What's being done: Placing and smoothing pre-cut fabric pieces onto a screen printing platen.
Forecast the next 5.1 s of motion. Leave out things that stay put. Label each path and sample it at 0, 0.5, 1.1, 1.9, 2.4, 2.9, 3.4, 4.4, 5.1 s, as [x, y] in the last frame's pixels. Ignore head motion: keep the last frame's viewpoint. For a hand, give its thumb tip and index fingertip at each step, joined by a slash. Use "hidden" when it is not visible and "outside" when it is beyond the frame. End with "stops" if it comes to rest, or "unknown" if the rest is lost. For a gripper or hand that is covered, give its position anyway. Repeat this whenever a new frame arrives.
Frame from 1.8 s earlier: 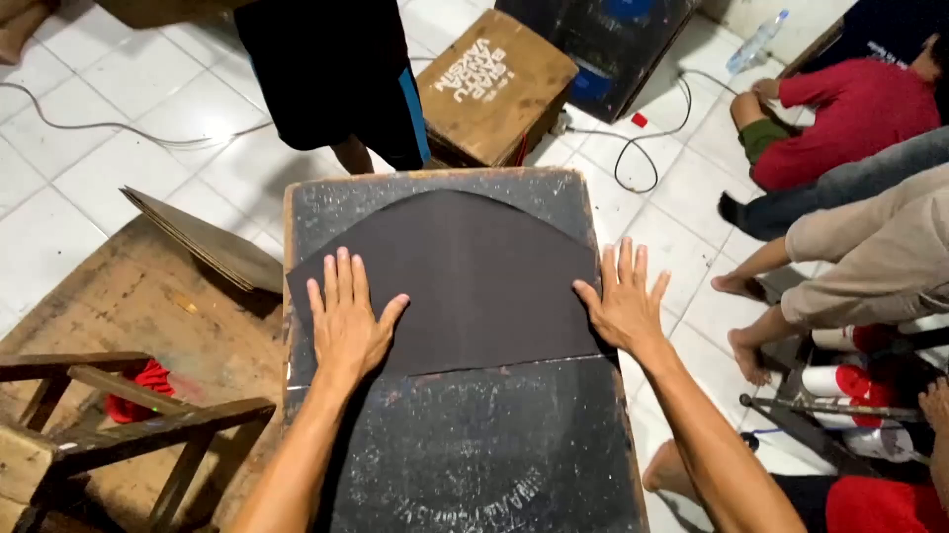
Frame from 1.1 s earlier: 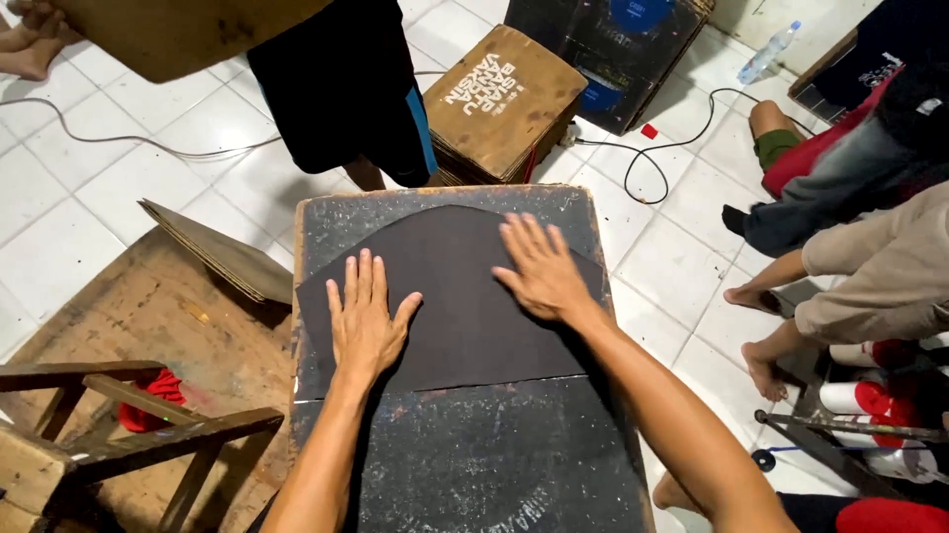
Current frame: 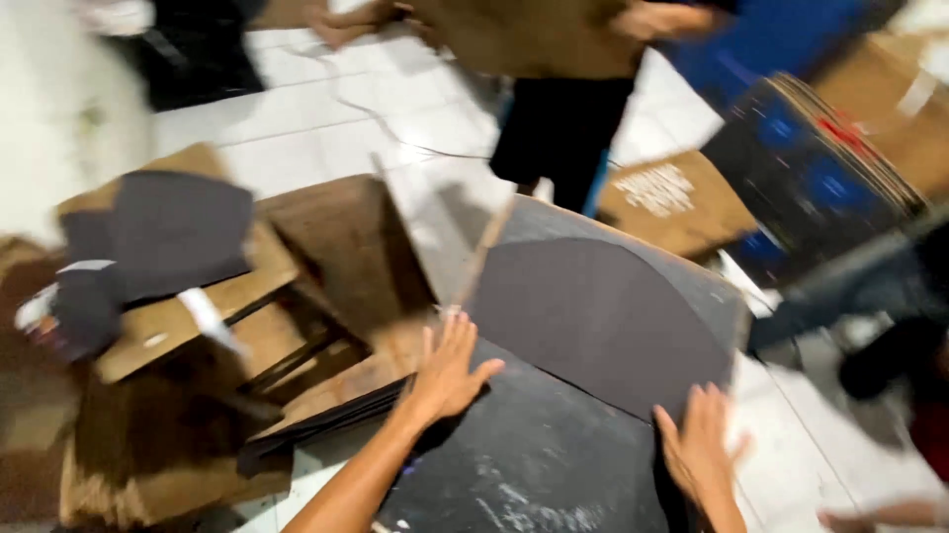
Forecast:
dark gray fabric sleeve piece: [179, 234] [179, 234] [179, 234] [232, 188] [226, 257] [503, 498] [519, 495] [537, 363] [532, 364]
left hand: [499, 362]/[471, 324] [138, 308]/[124, 295] [99, 306]/[95, 290] [175, 199]/[174, 176] [71, 164]/[79, 141] [409, 430]/[406, 439] [427, 428]/[422, 426] [475, 335]/[473, 335] [477, 339]/[476, 336]
right hand: [661, 410]/[696, 391] [382, 439]/[379, 411] [176, 291]/[174, 290] [242, 129]/[222, 110] [297, 331]/[322, 339] [646, 523]/[644, 526] [663, 516]/[655, 513] [623, 277]/[635, 272] [604, 280]/[606, 291]

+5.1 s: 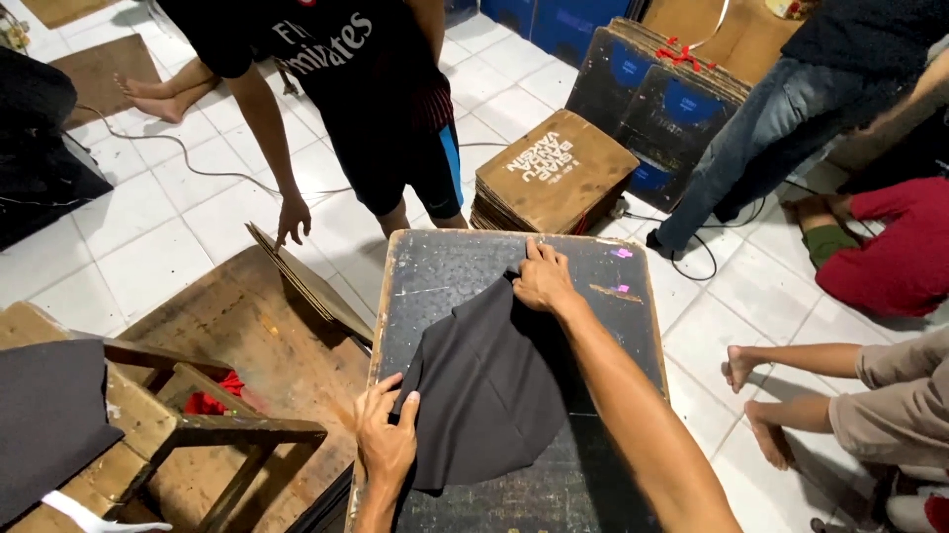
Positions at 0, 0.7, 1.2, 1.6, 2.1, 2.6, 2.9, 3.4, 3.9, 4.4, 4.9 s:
dark gray fabric sleeve piece: [483, 388] [482, 386] [501, 365] [533, 299] [527, 274] [524, 301] [523, 317] [520, 332] [517, 336] stops
left hand: [414, 396]/[412, 392] [413, 396]/[413, 391] [317, 358]/[309, 348] [402, 209]/[407, 202] [427, 295]/[419, 281] [411, 359]/[410, 347] [406, 376]/[406, 365] [399, 394]/[401, 384] [407, 314]/[394, 287] [421, 293]/[408, 294] [404, 307]/[393, 300]
right hand: [518, 281]/[525, 289] [519, 281]/[525, 289] [714, 330]/[720, 326] [700, 236]/[697, 227] [629, 308]/[640, 300] [635, 366]/[639, 353] [639, 389]/[640, 377] [639, 404]/[639, 391] [647, 331]/[654, 316] [635, 331]/[644, 321] [653, 327]/[656, 320]

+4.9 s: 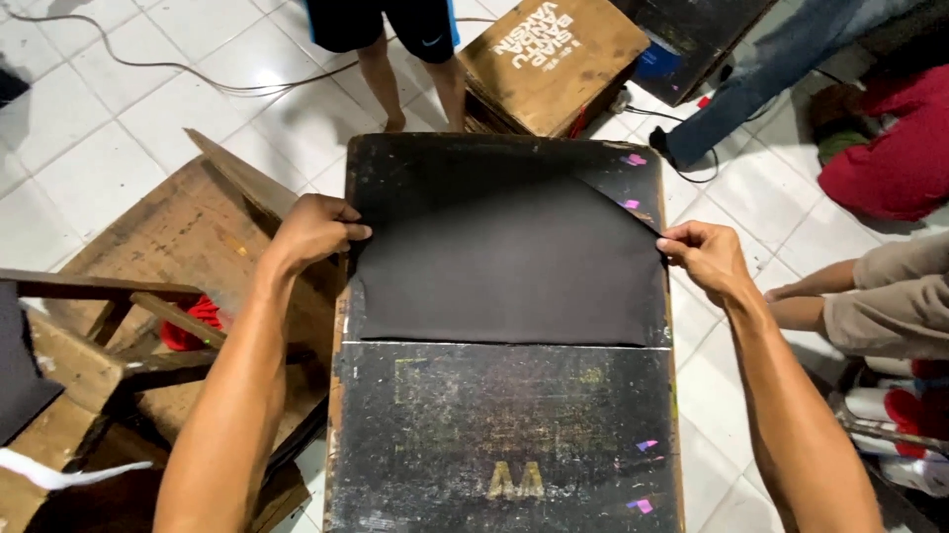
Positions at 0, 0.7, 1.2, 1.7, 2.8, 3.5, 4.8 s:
left hand: [371, 232]/[357, 222] [340, 220]/[333, 217] [358, 339]/[361, 330] [363, 336]/[363, 338] [545, 341]/[547, 343] [460, 351]/[408, 300] [469, 243]/[431, 199]
right hand: [658, 246]/[662, 238] [671, 238]/[676, 236] [510, 352]/[505, 343] [411, 337]/[409, 339] [645, 347]/[636, 343] [494, 364]/[485, 317] [446, 229]/[453, 177]

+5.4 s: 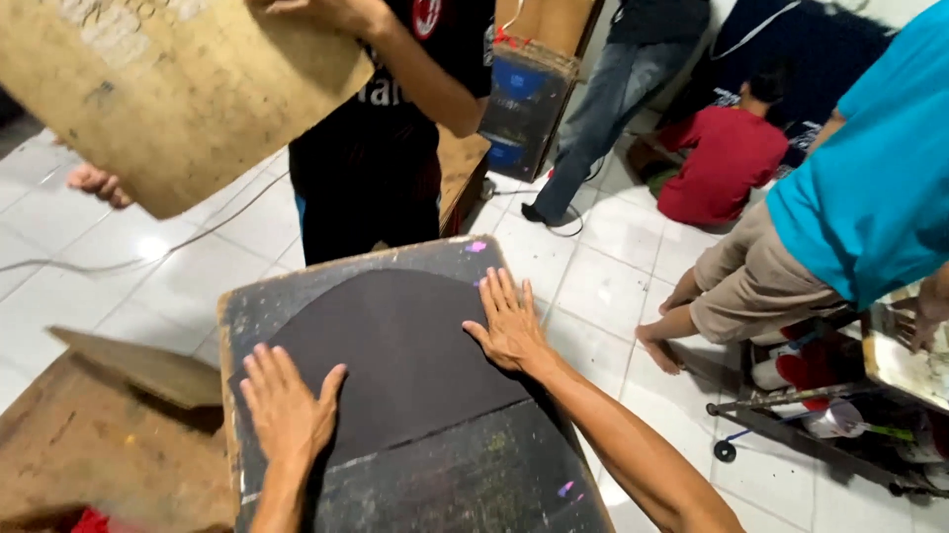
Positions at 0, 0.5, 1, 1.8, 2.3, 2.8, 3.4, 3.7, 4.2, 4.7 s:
dark gray fabric sleeve piece: outside outside outside outside outside outside outside outside [426, 531] [412, 405]
left hand: [338, 369]/[271, 350] [427, 385]/[383, 357] [468, 456]/[416, 410] outside outside outside outside outside outside [220, 400]/[213, 391]
right hand: [466, 321]/[483, 278] [429, 374]/[440, 329] [488, 406]/[505, 358] outside outside outside outside outside [610, 511]/[604, 502] [548, 310]/[554, 301]

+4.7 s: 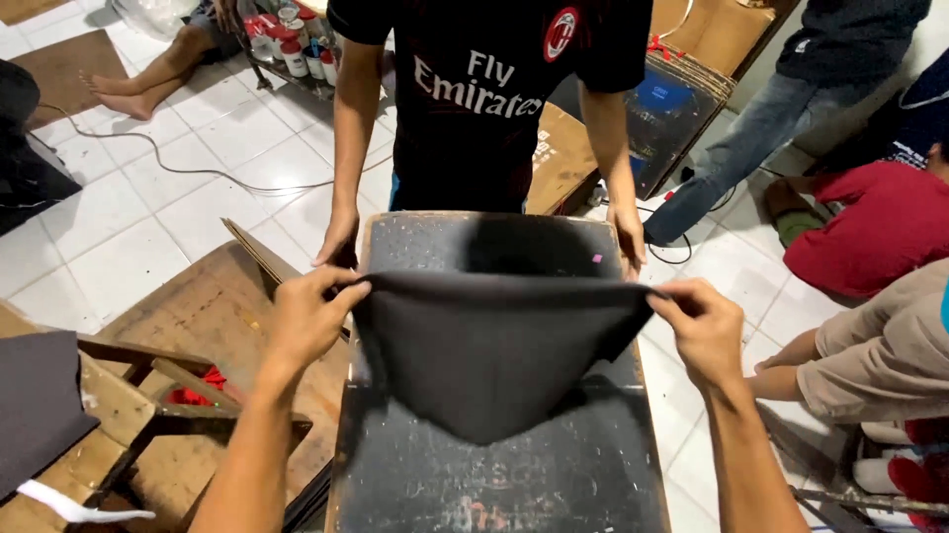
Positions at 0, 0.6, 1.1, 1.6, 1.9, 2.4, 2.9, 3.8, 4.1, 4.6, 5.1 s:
dark gray fabric sleeve piece: [497, 348] [497, 261] [500, 339] [498, 183] [497, 211] [492, 255] [494, 283] [496, 309] stops
left hand: [364, 282]/[359, 274] [399, 288]/[394, 277] [374, 382]/[377, 357] [381, 162]/[357, 140] [394, 237]/[376, 213] [390, 283]/[385, 273] [383, 337]/[381, 327] [375, 376]/[377, 367] [377, 378]/[379, 370] [384, 276]/[376, 259] [387, 289]/[380, 278]
right hand: [650, 295]/[659, 286] [614, 288]/[623, 290] [640, 367]/[631, 342] [625, 188]/[641, 164] [605, 240]/[620, 212] [595, 288]/[601, 277] [605, 341]/[608, 330] [612, 376]/[614, 362] [612, 378]/[614, 365] [602, 292]/[608, 267] [618, 299]/[619, 288]

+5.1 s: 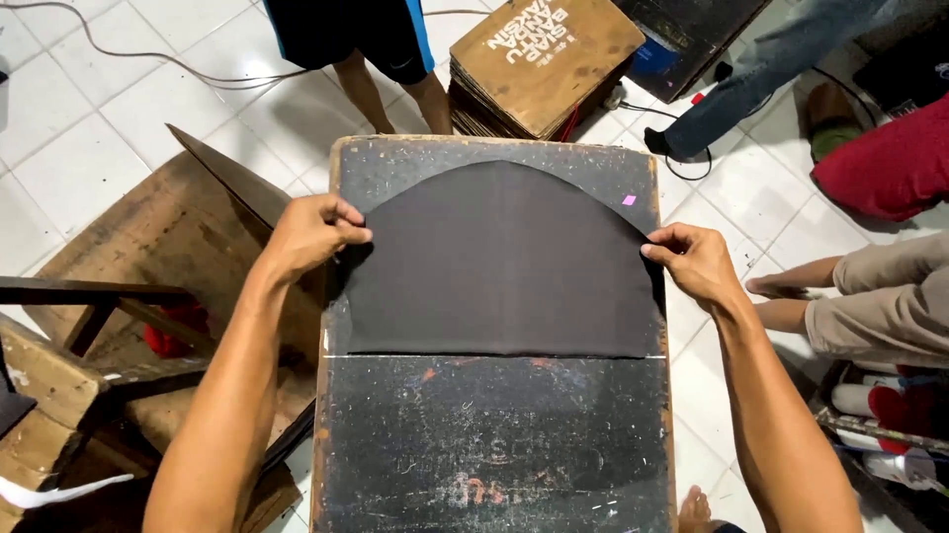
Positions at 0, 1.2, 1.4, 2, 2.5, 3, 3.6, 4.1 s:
left hand: [367, 242]/[357, 225] [344, 339]/[352, 319] [353, 358]/[361, 345] [339, 349]/[344, 344] [394, 313]/[388, 285] [362, 365]/[369, 342] [356, 350]/[352, 350] [360, 348]/[359, 338]
right hand: [647, 253]/[649, 239] [561, 324]/[558, 319] [464, 363]/[459, 354] [431, 354]/[439, 357] [511, 328]/[508, 294] [454, 368]/[448, 350] [436, 354]/[433, 354] [432, 360]/[438, 329]

